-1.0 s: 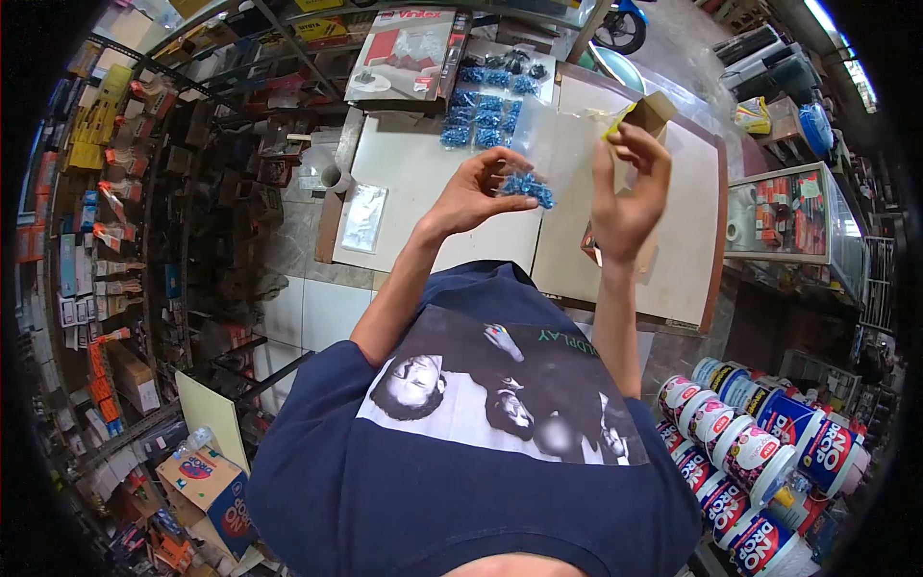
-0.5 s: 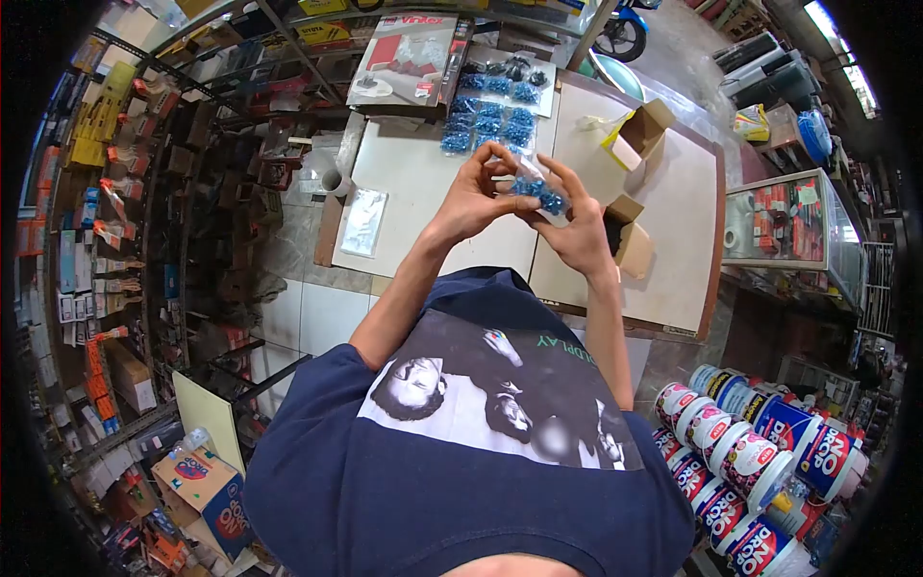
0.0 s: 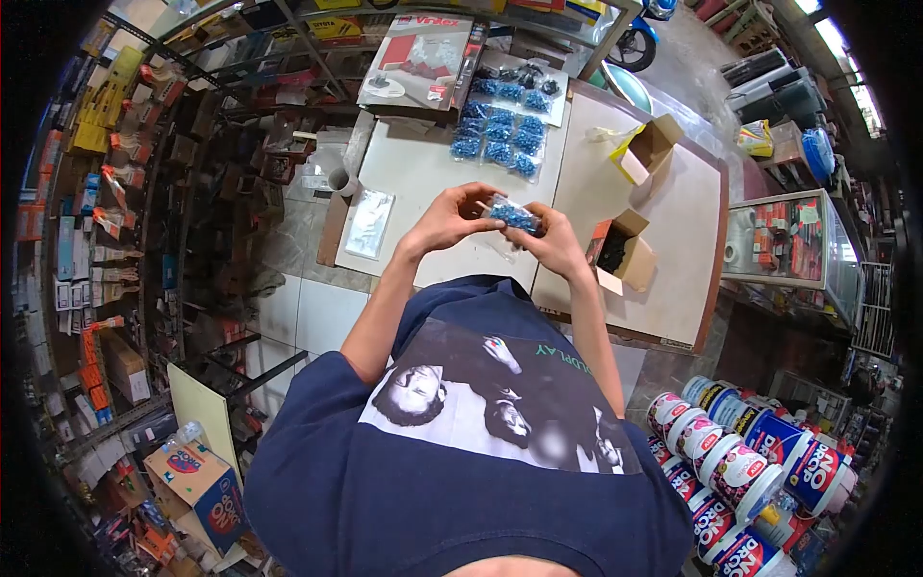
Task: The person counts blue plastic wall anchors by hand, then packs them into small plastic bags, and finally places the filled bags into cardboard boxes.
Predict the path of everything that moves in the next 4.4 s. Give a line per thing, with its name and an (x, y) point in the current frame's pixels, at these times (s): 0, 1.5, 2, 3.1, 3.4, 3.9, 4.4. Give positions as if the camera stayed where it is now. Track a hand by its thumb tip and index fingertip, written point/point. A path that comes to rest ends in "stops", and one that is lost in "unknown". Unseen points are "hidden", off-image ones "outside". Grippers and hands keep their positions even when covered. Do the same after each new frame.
clear bag of blue wall anchors: (513, 216) (467, 167) stops
empty small clear plastic bag: hidden (364, 204) (334, 164) (325, 150) (311, 152) (507, 206) (535, 238)
left hand: (502, 229)/(505, 199) (381, 200)/(370, 197) (325, 162)/(321, 159) (318, 163)/(316, 157) (300, 153)/(292, 147) (520, 217)/(511, 198) (528, 246)/(529, 242)
right hand: (509, 233)/(514, 220) (448, 216)/(460, 178) (444, 219)/(463, 194) (488, 245)/(516, 224) (495, 226)/(519, 201) (518, 209)/(519, 204) (540, 241)/(537, 238)

